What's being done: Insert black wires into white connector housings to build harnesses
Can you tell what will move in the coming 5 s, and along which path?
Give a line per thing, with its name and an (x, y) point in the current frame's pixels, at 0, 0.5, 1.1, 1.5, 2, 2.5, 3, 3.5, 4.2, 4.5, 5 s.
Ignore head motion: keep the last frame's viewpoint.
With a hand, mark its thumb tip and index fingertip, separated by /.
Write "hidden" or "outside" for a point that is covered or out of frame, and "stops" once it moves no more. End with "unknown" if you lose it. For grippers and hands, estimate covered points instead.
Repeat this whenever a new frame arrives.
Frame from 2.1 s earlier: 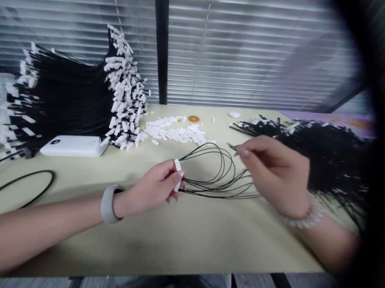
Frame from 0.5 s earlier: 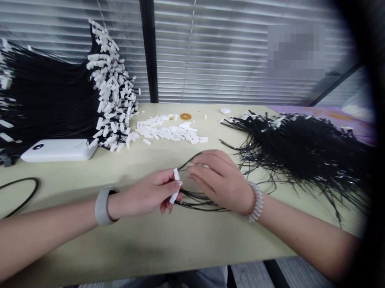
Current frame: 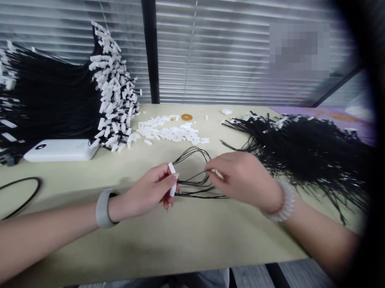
black wire harness with white connectors: (192, 178) (200, 181) (193, 185) (194, 185) (194, 186) (195, 191) (195, 193) (192, 169) (197, 175) stops
left hand: (179, 173)/(175, 184) (181, 179)/(177, 189) (183, 184)/(179, 193) (184, 187)/(180, 196) (184, 189)/(180, 197) (185, 192)/(182, 202) (185, 194)/(183, 203) (177, 174)/(176, 182) (177, 188)/(178, 190) stops
right hand: (211, 171)/(208, 174) (274, 112)/(264, 105) (202, 178)/(202, 181) (202, 181)/(198, 184) (204, 179)/(199, 181) (197, 181)/(194, 181) (199, 182)/(190, 185) (194, 190)/(195, 192) (189, 195)/(187, 202) (190, 192)/(194, 204) (189, 194)/(187, 201)

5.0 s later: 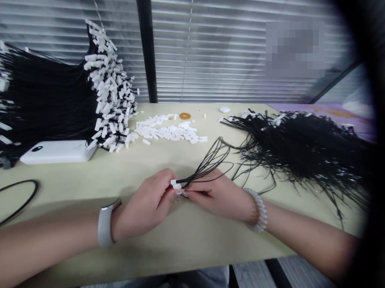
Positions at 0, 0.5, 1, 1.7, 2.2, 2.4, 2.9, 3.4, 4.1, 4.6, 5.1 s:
black wire harness with white connectors: (196, 174) (192, 167) (189, 165) (189, 178) (190, 180) (189, 181) (190, 184) (190, 186) (190, 188) stops
left hand: (176, 187)/(177, 190) (176, 183)/(175, 187) (170, 166)/(170, 174) (176, 175)/(175, 182) (177, 176)/(176, 184) (176, 177)/(176, 182) (177, 180)/(177, 185) (179, 182)/(179, 188) stops
right hand: (187, 193)/(186, 200) (195, 181)/(194, 187) (237, 129)/(233, 125) (206, 169)/(193, 159) (205, 171)/(200, 167) (204, 180)/(188, 174) (196, 180)/(192, 184) (193, 179)/(195, 186) (193, 180)/(191, 183) (195, 183)/(190, 184) (197, 185)/(189, 186)

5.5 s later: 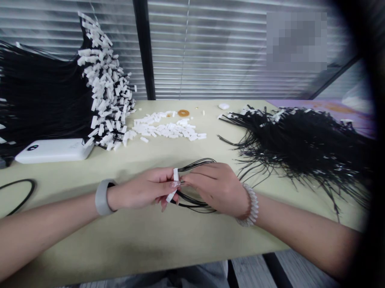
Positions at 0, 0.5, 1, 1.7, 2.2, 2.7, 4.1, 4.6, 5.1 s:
black wire harness with white connectors: (188, 190) (191, 169) (187, 162) (188, 162) (188, 164) (193, 171) (190, 179) stops
left hand: (180, 183)/(179, 190) (172, 165)/(171, 171) (173, 168)/(175, 173) (176, 170)/(175, 178) (176, 170)/(174, 178) (174, 169)/(172, 177) (178, 177)/(175, 186) stops
right hand: (193, 181)/(185, 184) (218, 138)/(219, 145) (192, 179)/(192, 187) (189, 184)/(188, 187) (198, 176)/(196, 180) (272, 102)/(267, 89) (195, 177)/(192, 180) (196, 183)/(193, 181) (195, 182)/(193, 180)

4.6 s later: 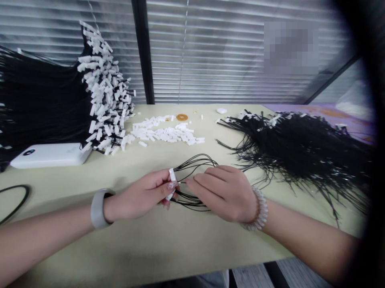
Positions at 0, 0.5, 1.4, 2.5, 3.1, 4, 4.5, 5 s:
black wire harness with white connectors: (186, 186) (187, 186) (187, 187) (180, 162) (185, 165) (183, 166) (186, 169) (184, 177)
left hand: (177, 183)/(176, 191) (177, 184)/(176, 192) (177, 185)/(175, 195) (163, 163)/(165, 169) (169, 182)/(172, 181) (169, 170)/(169, 177) (167, 166)/(168, 173) (170, 171)/(172, 177)
right hand: (194, 189)/(191, 187) (193, 188)/(191, 185) (192, 191)/(190, 187) (208, 168)/(224, 178) (188, 190)/(184, 198) (191, 182)/(187, 187) (266, 109)/(265, 98) (197, 173)/(192, 173)

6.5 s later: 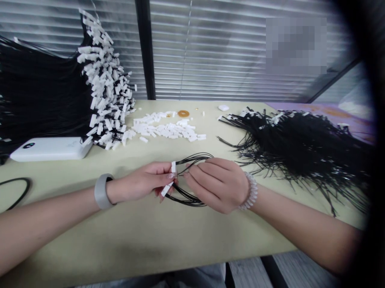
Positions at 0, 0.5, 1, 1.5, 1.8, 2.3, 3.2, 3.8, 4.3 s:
black wire harness with white connectors: (184, 182) (185, 182) (182, 161) (185, 163) (184, 163) (186, 166) (187, 179) stops
left hand: (178, 176)/(175, 184) (177, 173)/(175, 180) (167, 159)/(168, 165) (172, 165)/(171, 172) (170, 163)/(170, 169) (170, 162)/(170, 170) (176, 172)/(177, 178) (178, 173)/(176, 180) (178, 175)/(175, 183)
right hand: (192, 186)/(186, 179) (190, 178)/(186, 176) (206, 169)/(213, 179) (189, 181)/(186, 187) (196, 170)/(195, 173) (261, 110)/(262, 101) (192, 171)/(195, 177) (193, 170)/(193, 175) (193, 171)/(189, 174)

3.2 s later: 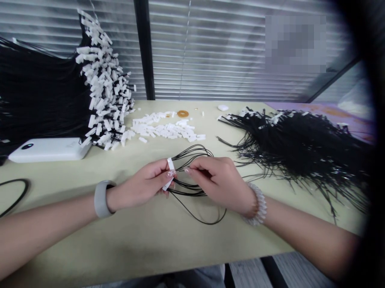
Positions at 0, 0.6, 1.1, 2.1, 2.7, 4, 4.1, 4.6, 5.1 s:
black wire harness with white connectors: (186, 179) (187, 179) (186, 181) (189, 171) (177, 155) (183, 159) (185, 162) (185, 185) (186, 187)
left hand: (175, 173)/(176, 178) (177, 174)/(175, 180) (177, 176)/(175, 183) (169, 163)/(170, 170) (161, 154)/(162, 159) (163, 157)/(165, 163) (165, 161)/(167, 167) (173, 178)/(174, 185) (174, 180)/(175, 186)
right hand: (191, 171)/(194, 177) (192, 170)/(192, 175) (192, 171)/(189, 175) (208, 151)/(212, 152) (206, 176)/(209, 183) (254, 118)/(244, 110) (224, 141)/(213, 140) (197, 180)/(192, 181) (198, 180)/(195, 181)

